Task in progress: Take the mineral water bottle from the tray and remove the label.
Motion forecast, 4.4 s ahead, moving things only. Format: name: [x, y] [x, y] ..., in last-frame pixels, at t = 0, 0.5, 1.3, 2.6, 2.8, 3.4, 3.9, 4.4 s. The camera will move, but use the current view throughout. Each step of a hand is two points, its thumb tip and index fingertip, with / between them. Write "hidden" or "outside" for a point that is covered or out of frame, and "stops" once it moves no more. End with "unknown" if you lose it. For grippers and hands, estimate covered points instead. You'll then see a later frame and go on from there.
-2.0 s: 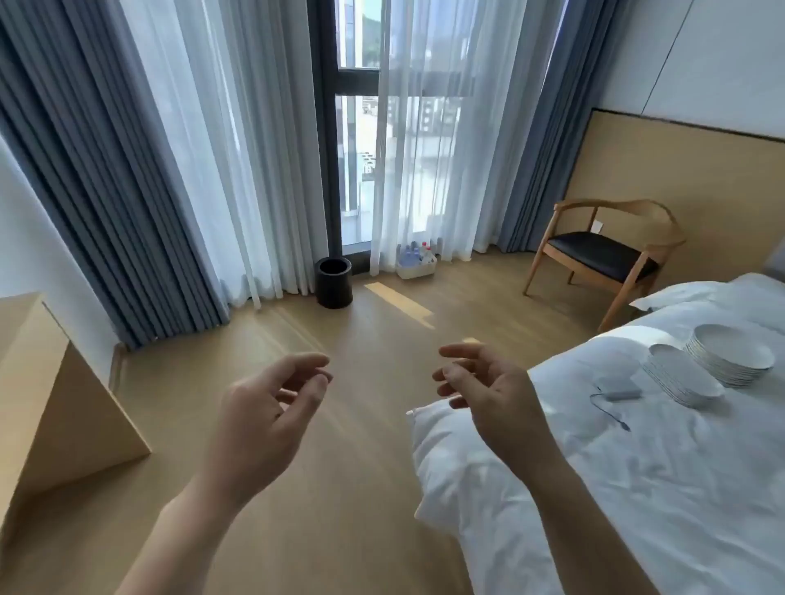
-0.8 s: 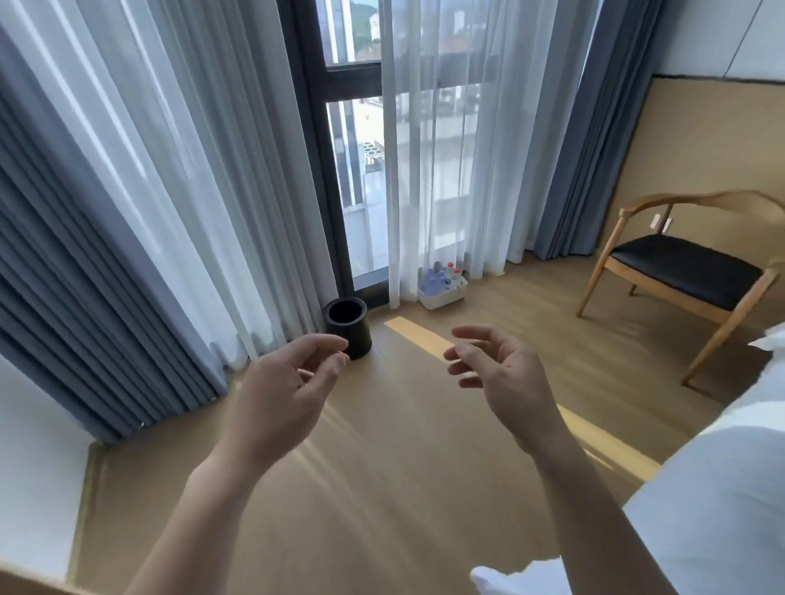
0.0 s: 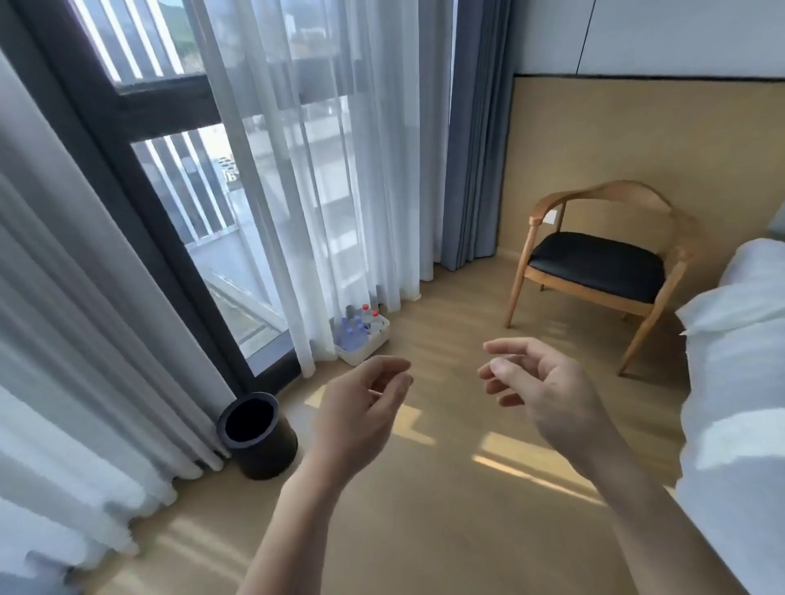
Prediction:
left hand: [407, 377]/[420, 370] [348, 286]/[356, 277] [354, 208]/[357, 206] [348, 200]/[351, 197] [360, 226]/[362, 222] [366, 300]/[367, 301] [345, 298]/[344, 299] [341, 307]/[339, 307]
right hand: [497, 362]/[483, 350] [396, 274]/[388, 267] [385, 196]/[380, 192] [364, 201]/[360, 199] [375, 225]/[372, 222] [374, 295]/[371, 295] [367, 315]/[363, 307] [371, 317]/[367, 316]

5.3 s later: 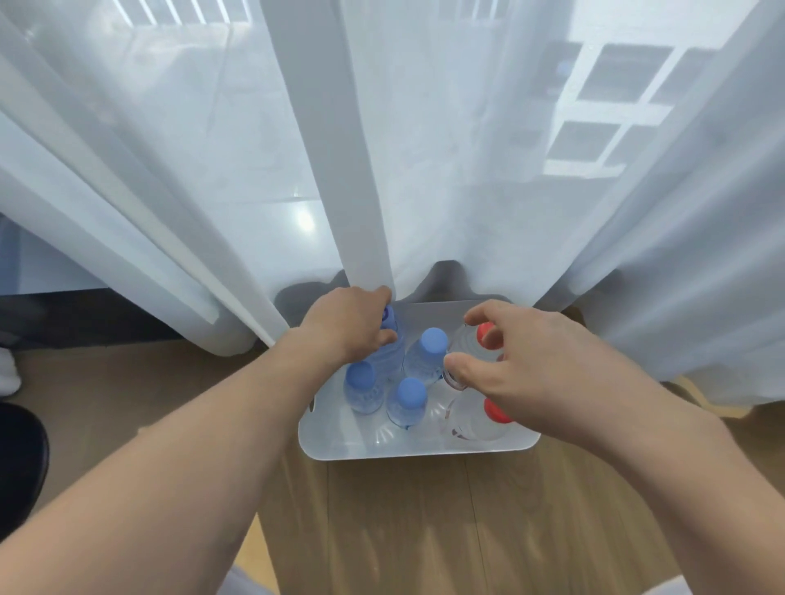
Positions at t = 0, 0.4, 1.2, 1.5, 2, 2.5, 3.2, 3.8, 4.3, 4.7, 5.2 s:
purple-tinted bottle with logo cap: [386, 343] [358, 321] [377, 331] [406, 337] stops
blue-capped water bottle: [363, 385] [363, 385] [363, 385] [367, 390] [404, 331] [561, 282] [596, 262] [592, 274] [600, 273] [612, 267] [600, 272]
clear and blue bottle label: hidden hidden hidden hidden hidden [519, 323] [533, 307] [503, 307] [490, 298] [492, 304] [465, 319]
left hand: [390, 326]/[375, 309] [354, 291]/[339, 276] [374, 326]/[359, 302] [375, 403]/[370, 368] [431, 256]/[371, 267] [502, 277]/[550, 282] [524, 301]/[504, 324] [475, 224]/[466, 247] [501, 337]/[490, 315] [460, 292]/[470, 286] [478, 307]/[472, 307]
right hand: [442, 352]/[453, 317] [445, 332]/[454, 297] [439, 345]/[446, 303] [438, 344]/[445, 306] [371, 364]/[375, 294] [647, 140]/[589, 177] [652, 142]/[633, 187] [660, 155]/[583, 179] [709, 141]/[596, 161] [715, 140]/[614, 160] [692, 151]/[602, 170]

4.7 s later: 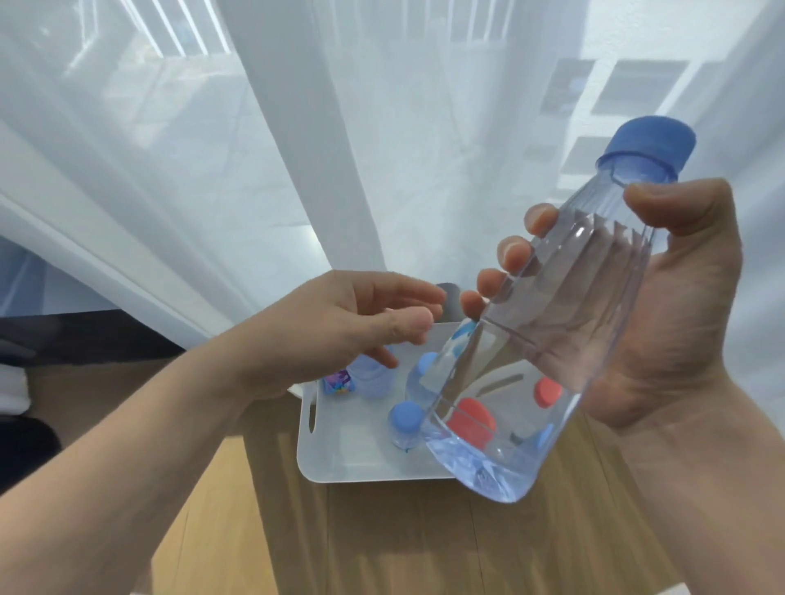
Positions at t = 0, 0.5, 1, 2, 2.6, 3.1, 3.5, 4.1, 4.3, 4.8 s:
blue-capped water bottle: [552, 319] [540, 326] [569, 314] [434, 392] [375, 425] [408, 428] [410, 434] [405, 437] stops
blue-capped water bottle: [407, 424] [407, 424] [407, 424] [407, 424] [407, 424] [407, 424] [407, 424] [407, 424] [360, 428] [340, 397]
clear and blue bottle label: [453, 347] [439, 355] [341, 388] [372, 459] stops
clear and blue bottle label: hidden hidden hidden hidden [354, 441] [354, 441] [354, 441] [354, 441] [344, 438] [318, 433]
left hand: [435, 330]/[448, 321] [453, 343]/[446, 344] [330, 365]/[337, 375] [451, 304]/[439, 275] [315, 398]/[335, 388] [365, 397]/[360, 385] [373, 427]/[358, 405] [344, 408]/[339, 420] [385, 423]/[351, 423] [352, 409]/[342, 410]
right hand: [638, 208]/[551, 224] [622, 215]/[544, 230] [648, 206]/[572, 219] [371, 325]/[396, 288] [464, 291]/[455, 287] [480, 323]/[463, 315] [476, 329]/[458, 316] [467, 353]/[455, 336] [464, 360]/[455, 342] [434, 334]/[428, 326]

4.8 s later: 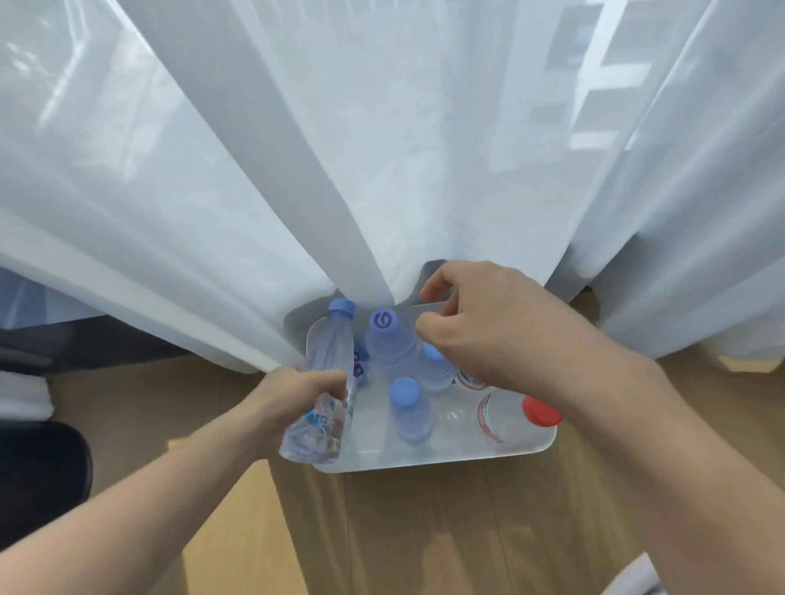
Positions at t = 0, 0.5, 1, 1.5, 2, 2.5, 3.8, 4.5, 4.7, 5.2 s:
blue-capped water bottle: [324, 386] hidden [421, 268] [472, 272] [463, 279] [435, 288] [360, 392] stops
blue-capped water bottle: [434, 367] [434, 367] [434, 367] [434, 367] [434, 367] [434, 367] [434, 367] [425, 374] [426, 330] [400, 306]
clear and blue bottle label: [318, 422] [380, 345] [433, 339] [431, 485] [323, 330] [340, 366] hidden hidden hidden hidden
clear and blue bottle label: hidden hidden hidden hidden hidden hidden hidden hidden [436, 373] [393, 359]
left hand: [350, 396]/[341, 397] [432, 346]/[410, 277] [422, 298]/[429, 313] [411, 512]/[415, 504] [308, 328]/[308, 323] [313, 304]/[309, 315] [350, 384]/[360, 364] [416, 348]/[423, 330] [431, 292]/[455, 262] [354, 146]/[371, 148]
right hand: [421, 312]/[416, 303] [331, 250]/[348, 260] [419, 206]/[442, 208] [496, 181]/[513, 206] [434, 226]/[494, 194] [418, 242]/[481, 204] [481, 280]/[445, 232] [501, 291]/[455, 253] [480, 313]/[441, 258] [416, 229]/[417, 229]

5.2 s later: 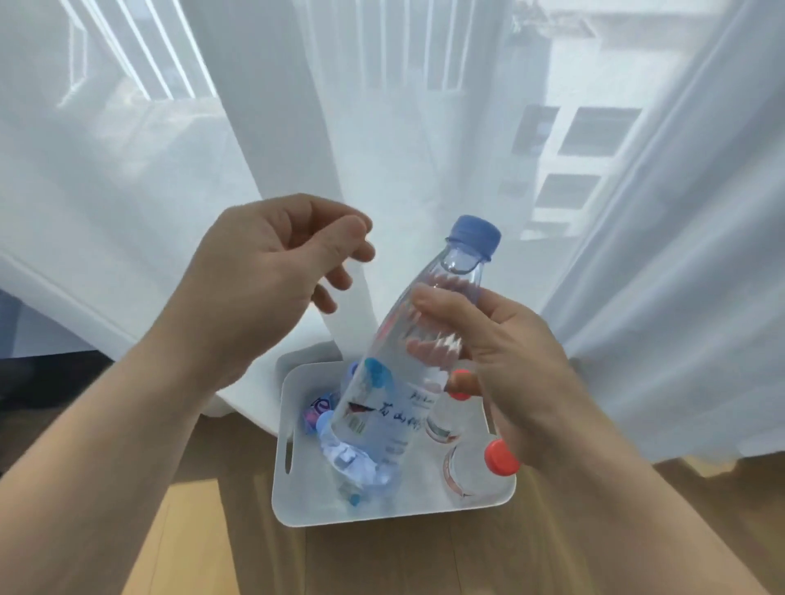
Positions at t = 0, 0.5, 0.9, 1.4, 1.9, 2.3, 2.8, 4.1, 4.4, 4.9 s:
blue-capped water bottle: [405, 362] [472, 332] [456, 327] [479, 336] [499, 308] [483, 318] [399, 383] [404, 444] stops
red-capped water bottle: [450, 411] [450, 411] [450, 411] [450, 411] [450, 411] [450, 411] hidden [447, 390] [457, 330] [491, 338]
clear and blue bottle label: [384, 405] [444, 373] [421, 341] [374, 307] [317, 370] [319, 403] hidden hidden hidden hidden
red and white bottle label: [440, 431] [440, 431] [440, 431] [440, 431] [440, 431] [440, 431] hidden [446, 421] [448, 386] [469, 381]
left hand: [363, 230]/[377, 232] [428, 340]/[433, 344] [397, 324]/[393, 331] [340, 315]/[334, 299] [301, 346]/[296, 358] [307, 335]/[298, 352] [430, 358]/[406, 328] [467, 361]/[442, 343] [511, 238]/[470, 231] [424, 313]/[423, 320]
right hand: [408, 298]/[408, 296] [478, 264]/[475, 273] [466, 263]/[463, 271] [477, 265]/[501, 274] [470, 256]/[500, 246] [442, 279]/[472, 253] [406, 384]/[410, 306] [489, 356]/[480, 304] [415, 296]/[456, 261] [531, 229]/[509, 263]

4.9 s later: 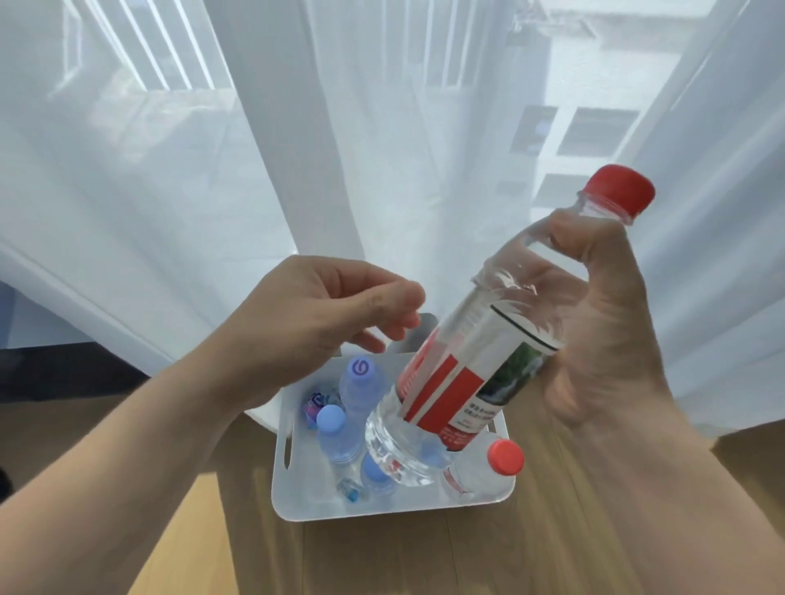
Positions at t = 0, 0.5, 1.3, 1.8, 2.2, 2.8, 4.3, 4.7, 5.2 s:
red-capped water bottle: [497, 331] [511, 339] [507, 316] [512, 324] [518, 310] [535, 293] [440, 400] [446, 404] [446, 404]
red-capped water bottle: [482, 466] [482, 466] [482, 466] [482, 466] [482, 466] [482, 466] [482, 466] [482, 466] [468, 445]
red and white bottle label: [472, 374] [445, 358] [461, 365] [465, 379] [488, 378] [420, 395] [282, 429] stops
left hand: [432, 306]/[430, 314] [376, 263]/[379, 263] [447, 309]/[465, 289] [453, 361]/[463, 322] [487, 346]/[480, 298] [361, 376]/[370, 379] [307, 369]/[315, 363] [322, 355]/[331, 347] [373, 391]/[387, 363]
right hand: [538, 226]/[514, 259] [539, 235]/[519, 284] [546, 217]/[501, 253] [533, 223]/[499, 260] [553, 196]/[511, 262] [573, 184]/[537, 234] [440, 400]/[450, 373] [451, 473]/[494, 429] [472, 428]/[459, 412]

